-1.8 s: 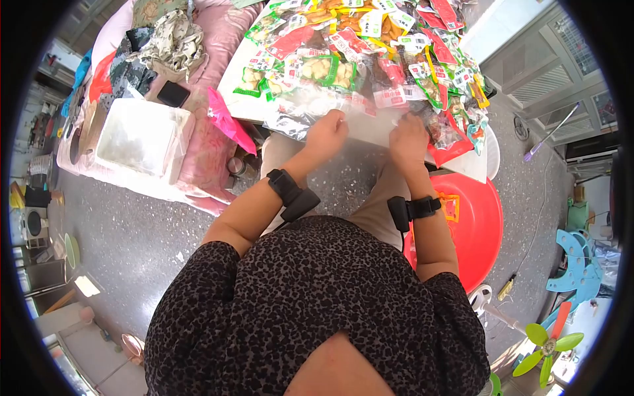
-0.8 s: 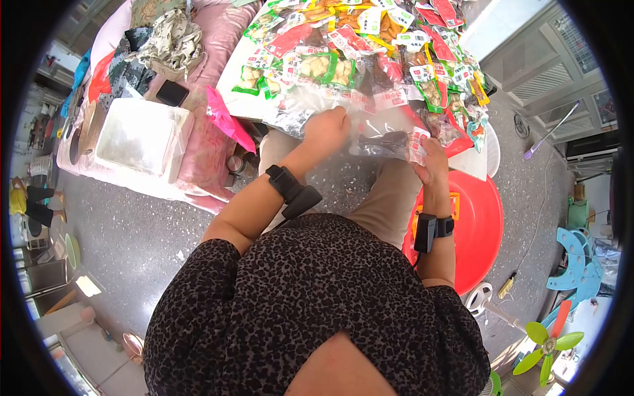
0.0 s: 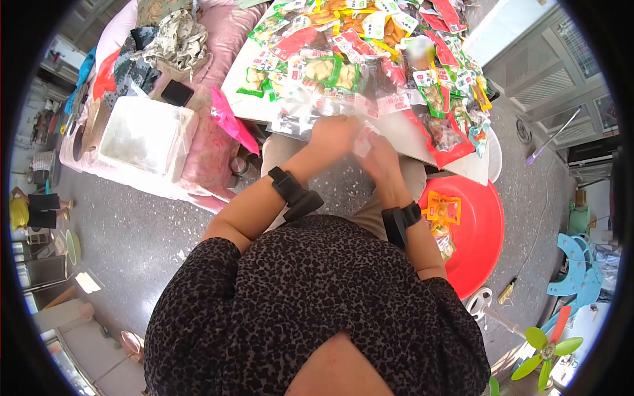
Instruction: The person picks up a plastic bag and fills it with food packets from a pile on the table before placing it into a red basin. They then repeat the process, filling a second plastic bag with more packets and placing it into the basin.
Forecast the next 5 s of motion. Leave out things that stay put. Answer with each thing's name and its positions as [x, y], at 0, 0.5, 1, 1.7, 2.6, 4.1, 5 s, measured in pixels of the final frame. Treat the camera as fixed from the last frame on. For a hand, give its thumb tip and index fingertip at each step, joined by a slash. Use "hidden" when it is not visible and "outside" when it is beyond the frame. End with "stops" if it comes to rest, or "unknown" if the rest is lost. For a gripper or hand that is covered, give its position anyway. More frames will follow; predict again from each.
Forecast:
clear plastic zip bag: [305, 114] [309, 109] [314, 105] [321, 105] [316, 106] stops
dark food packet with red-white label: [359, 140] [354, 134] [320, 105] [319, 103] [313, 106] hidden hidden
dark food packet with red-white label: [384, 87] [384, 87] [384, 87] [384, 87] [389, 79] [376, 136] [363, 121]
left hand: [354, 132]/[348, 129] [358, 127]/[355, 123] [356, 133]/[355, 130] [353, 127]/[351, 126] [351, 128]/[350, 123] [350, 111]/[345, 115] [353, 129]/[349, 125]
right hand: [369, 133]/[361, 125] [368, 125]/[360, 119] [353, 126]/[345, 123] [397, 125]/[397, 122] [394, 97]/[397, 94] [392, 168]/[391, 157] [362, 155]/[359, 148]

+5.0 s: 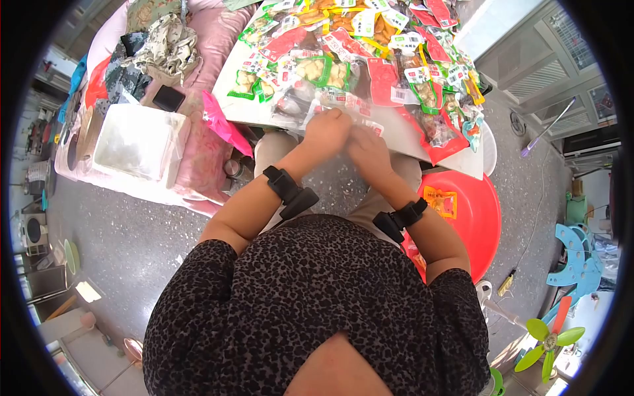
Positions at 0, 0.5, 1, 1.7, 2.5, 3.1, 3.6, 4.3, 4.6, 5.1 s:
clear plastic zip bag: [303, 109] [301, 109] [303, 106] [301, 110] [309, 126] [341, 148] [358, 142] [365, 161] [365, 168] [366, 158]
dark food packet with red-white label: [355, 121] [353, 145] hidden hidden hidden hidden hidden hidden hidden hidden
left hand: [345, 128]/[341, 124] [343, 123]/[339, 123] [350, 126]/[345, 125] [339, 136]/[337, 132] [323, 128]/[326, 116] [334, 111]/[338, 116] [336, 106]/[341, 113] [348, 116]/[359, 121] [363, 139]/[373, 134] [356, 124]/[366, 118]
right hand: [355, 154]/[352, 148] [367, 139]/[369, 130] [345, 123]/[338, 120] [339, 135]/[334, 137] [321, 137]/[320, 128] [370, 142]/[374, 141] [385, 162]/[388, 147] [396, 161]/[401, 162] [400, 161]/[402, 160] [408, 155]/[410, 145]

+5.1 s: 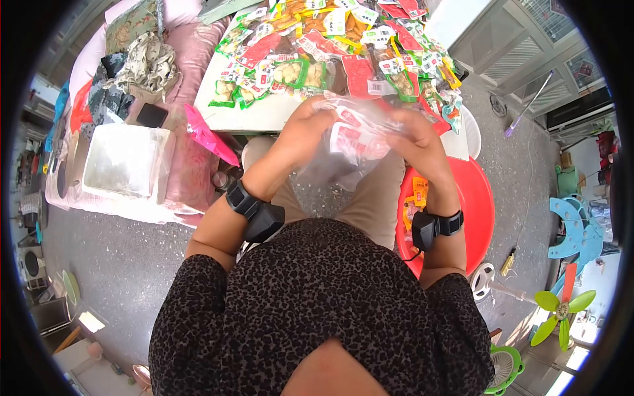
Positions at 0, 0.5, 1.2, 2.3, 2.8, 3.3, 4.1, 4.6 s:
clear plastic zip bag: [349, 142] [348, 131] [350, 150] [445, 225] [459, 214] stops
left hand: [336, 113]/[345, 107] [324, 106]/[332, 102] [340, 141]/[343, 137] [306, 170]/[307, 170] [299, 168]/[299, 167] [283, 156]/[284, 154] [144, 164]/[137, 165] [140, 140]/[141, 141]
right hand: [390, 136]/[390, 127] [383, 139]/[394, 139] [381, 154]/[387, 137] [466, 226]/[462, 232] [481, 242]/[480, 245] [450, 193]/[449, 191] [377, 165]/[378, 158] [375, 161]/[376, 156]

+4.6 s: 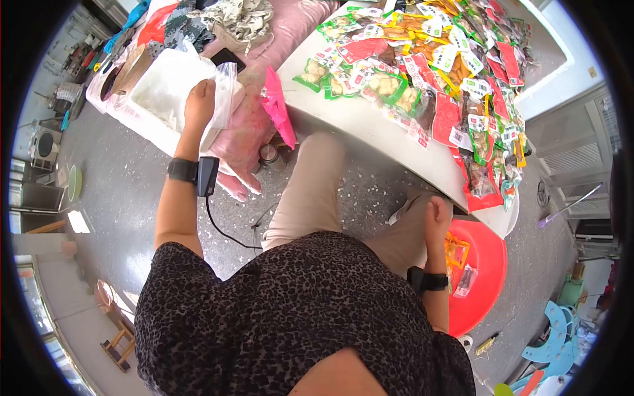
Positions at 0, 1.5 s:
second clear plastic zip bag: [222, 97] [373, 148]
left hand: [212, 81]/[212, 83] [383, 150]/[380, 150]
right hand: [429, 206]/[432, 201] [397, 149]/[391, 152]

